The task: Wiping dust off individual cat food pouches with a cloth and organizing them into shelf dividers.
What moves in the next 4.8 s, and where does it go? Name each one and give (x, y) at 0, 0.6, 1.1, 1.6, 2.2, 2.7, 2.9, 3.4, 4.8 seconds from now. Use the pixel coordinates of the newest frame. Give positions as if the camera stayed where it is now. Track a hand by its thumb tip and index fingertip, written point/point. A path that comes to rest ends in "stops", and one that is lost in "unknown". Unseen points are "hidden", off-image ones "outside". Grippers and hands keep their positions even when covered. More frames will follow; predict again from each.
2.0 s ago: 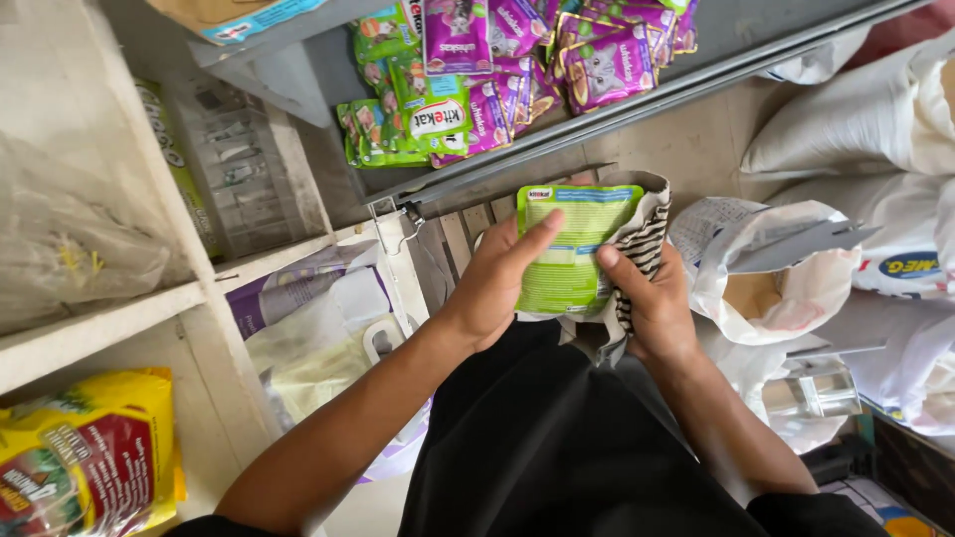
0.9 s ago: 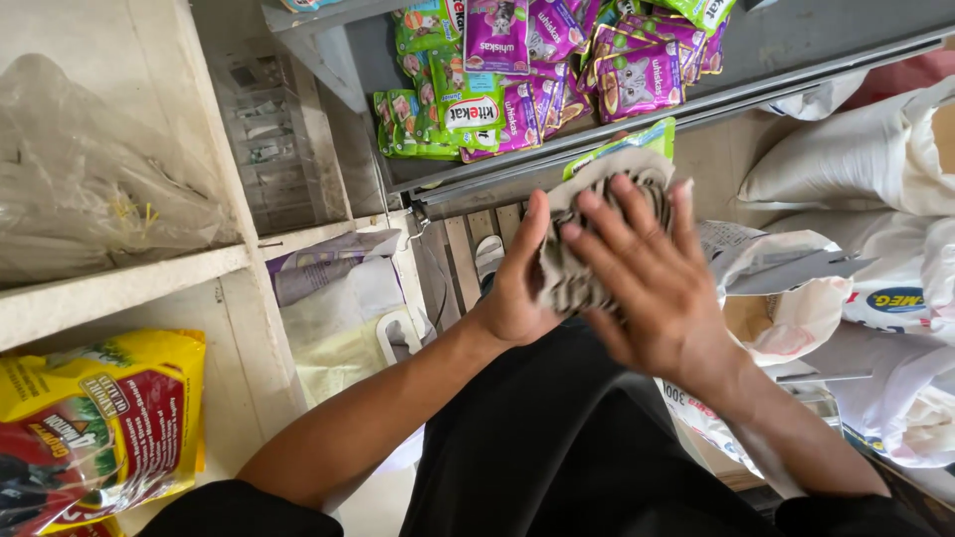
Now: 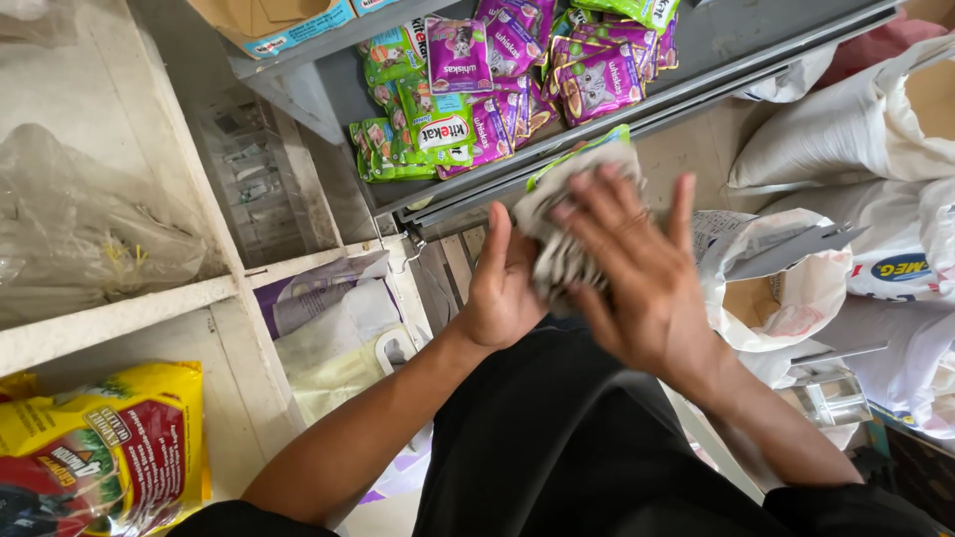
green Kitekat pouch: (585, 206) (591, 213) (587, 209) (637, 238) (794, 193) (754, 194) (752, 204) (763, 212) (619, 273)
zebra-striped cloth: (579, 227) (586, 231) (580, 272) (679, 231) (838, 194) (789, 228) (798, 249) (847, 220) (652, 286)
left hand: (495, 210)/(581, 186) (508, 214)/(585, 191) (488, 213)/(586, 204) (540, 218)/(639, 205) (687, 212)/(782, 177) (668, 254)/(744, 191) (678, 272)/(742, 213) (735, 256)/(739, 203) (553, 287)/(607, 243)
right hand: (568, 286)/(561, 212) (573, 289)/(567, 215) (571, 324)/(572, 242) (640, 294)/(650, 211) (814, 268)/(815, 194) (807, 282)/(773, 234) (813, 301)/(779, 260) (854, 281)/(828, 241) (652, 328)/(627, 286)

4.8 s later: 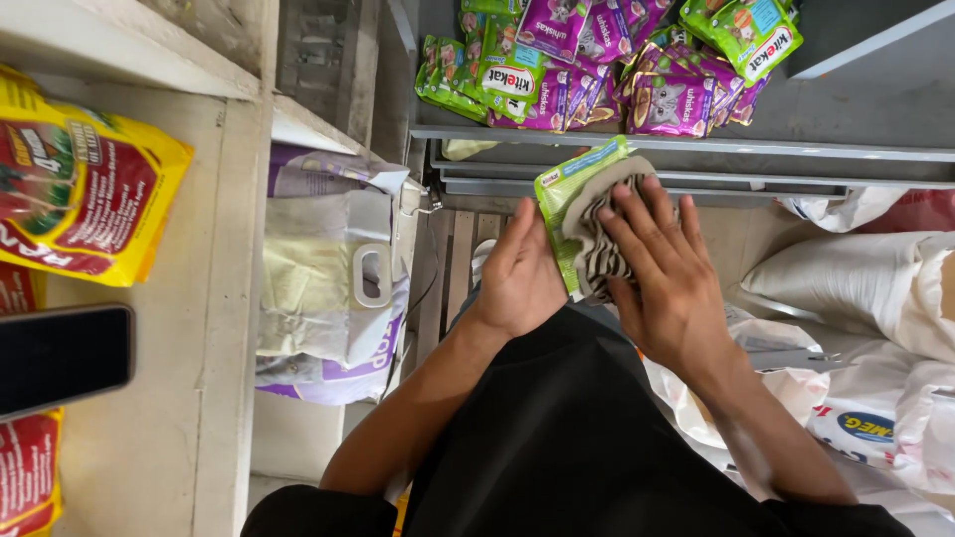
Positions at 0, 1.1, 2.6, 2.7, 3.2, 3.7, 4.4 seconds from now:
green Kitekat pouch: (594, 216) (565, 197) (526, 152) (536, 154) (568, 158) (632, 197) (643, 156)
zebra-striped cloth: (615, 228) (552, 220) (600, 268) (614, 242) (581, 215) (687, 241) (672, 218)
left hand: (529, 201)/(596, 184) (465, 190)/(555, 177) (412, 153)/(521, 130) (426, 153)/(535, 133) (469, 172)/(572, 119) (568, 190)/(595, 150) (598, 152)/(650, 144)
right hand: (598, 272)/(593, 216) (540, 283)/(528, 202) (602, 303)/(579, 236) (606, 296)/(599, 225) (535, 259)/(589, 157) (649, 227)/(660, 213) (644, 279)/(637, 208)

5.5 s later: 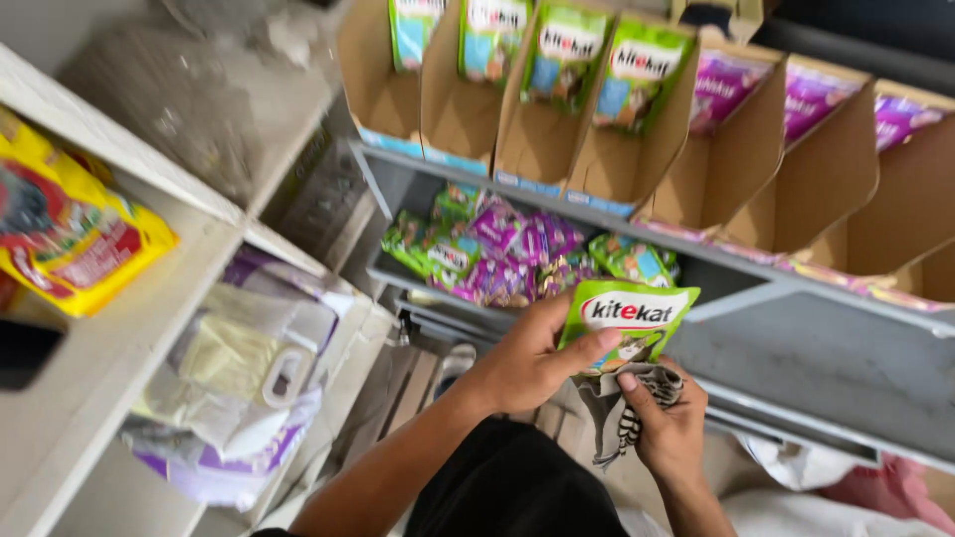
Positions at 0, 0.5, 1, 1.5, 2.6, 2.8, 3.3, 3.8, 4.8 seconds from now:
green Kitekat pouch: (627, 325) (603, 128) (658, 21) (673, 32) (622, 88) (615, 106) (620, 104) (629, 104) hidden
zebra-striped cloth: (633, 406) (605, 294) (601, 267) (608, 260) (593, 256) (594, 259) (588, 257) (597, 272) (624, 471)
left hand: (610, 345)/(631, 304) (587, 177)/(612, 164) (656, 33)/(667, 5) (657, 43)/(668, 22) (642, 136)/(644, 124) (612, 179)/(611, 172) (614, 172)/(616, 164) (620, 217)/(619, 205) (595, 324)/(620, 306)
right hand: (626, 384)/(626, 379) (598, 281)/(612, 258) (591, 267)/(630, 224) (585, 263)/(608, 210) (577, 263)/(598, 230) (572, 262)/(594, 229) (566, 262)/(593, 226) (578, 274)/(599, 235) (665, 493)/(640, 461)

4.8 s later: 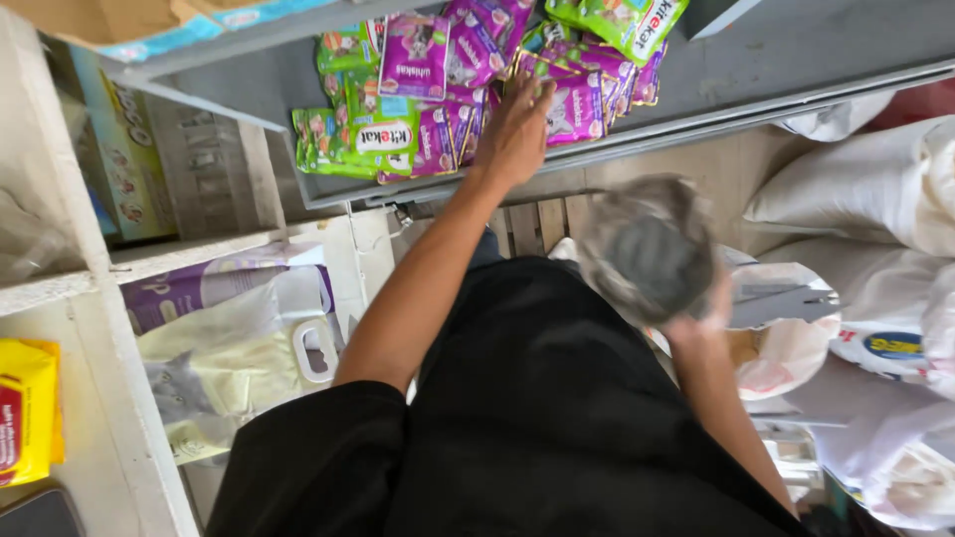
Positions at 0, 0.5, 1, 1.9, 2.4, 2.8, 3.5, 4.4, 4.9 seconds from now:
zebra-striped cloth: (648, 251) (737, 322) (772, 313) (613, 263) (519, 257) (479, 276) (495, 254) outside outside
purple Whiskas pouch: (564, 110) (564, 94) (623, 110) (575, 169) (534, 221) (511, 243) (516, 242) (799, 299) outside
left hand: (535, 117)/(550, 75) (557, 99)/(544, 51) (609, 135)/(600, 111) (532, 207)/(624, 231) (445, 200)/(533, 214) (431, 203)/(515, 226) (432, 211)/(514, 222) (915, 240)/outside (900, 240)/outside
right hand: (699, 244)/(659, 232) (807, 308)/(759, 279) (851, 289)/(795, 252) (545, 330)/(600, 240) (462, 291)/(498, 236) (427, 311)/(455, 247) (448, 300)/(476, 234) (876, 330)/outside (852, 327)/outside

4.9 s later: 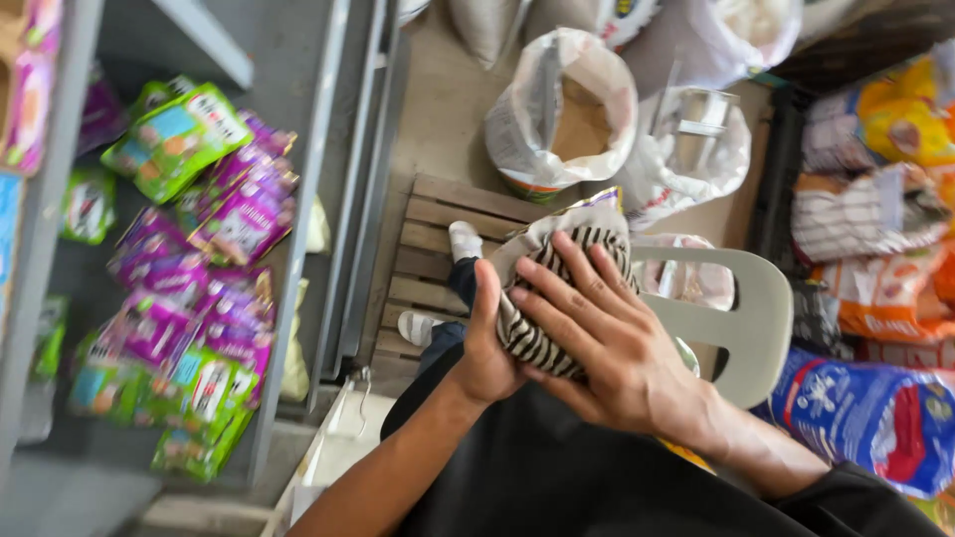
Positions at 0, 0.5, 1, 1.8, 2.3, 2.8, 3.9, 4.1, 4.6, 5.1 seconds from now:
zebra-striped cloth: (564, 286) (365, 493) outside outside outside outside outside outside outside outside
purple Whiskas pouch: (579, 257) (384, 468) outside outside outside outside outside outside outside outside
left hand: (478, 268)/(565, 241) (287, 531)/(371, 420) outside outside outside outside outside outside outside outside
right hand: (529, 355)/(531, 274) outside/(333, 503) outside outside outside outside outside outside outside outside

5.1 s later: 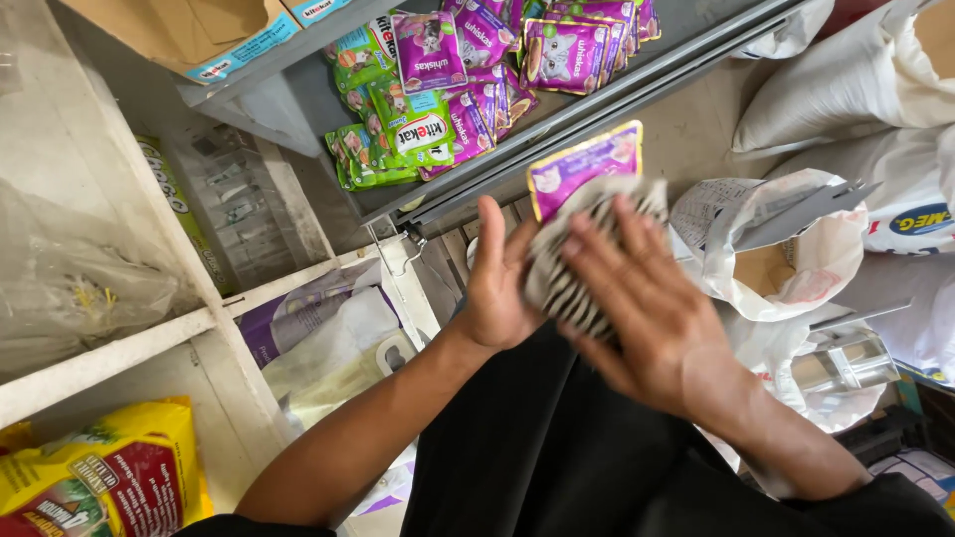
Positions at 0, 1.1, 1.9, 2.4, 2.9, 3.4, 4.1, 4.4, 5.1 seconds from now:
zebra-striped cloth: (594, 257) (603, 224) (608, 226) (580, 252) (574, 278) (609, 246) (577, 278) (574, 285) (626, 233)
purple Whiskas pouch: (592, 201) (579, 192) (565, 192) (567, 186) (546, 177) (545, 170) (540, 172) (540, 175) (573, 197)
left hand: (477, 209)/(590, 196) (459, 196)/(583, 177) (501, 204)/(572, 174) (478, 200)/(578, 180) (480, 194)/(525, 153) (491, 181)/(550, 138) (487, 178)/(554, 131) (488, 181)/(554, 135) (517, 191)/(585, 165)
right hand: (567, 312)/(577, 232) (566, 295)/(576, 220) (572, 301)/(569, 229) (570, 319)/(555, 250) (574, 334)/(544, 269) (586, 323)/(571, 248) (579, 341)/(557, 264) (582, 351)/(550, 277) (618, 292)/(610, 232)

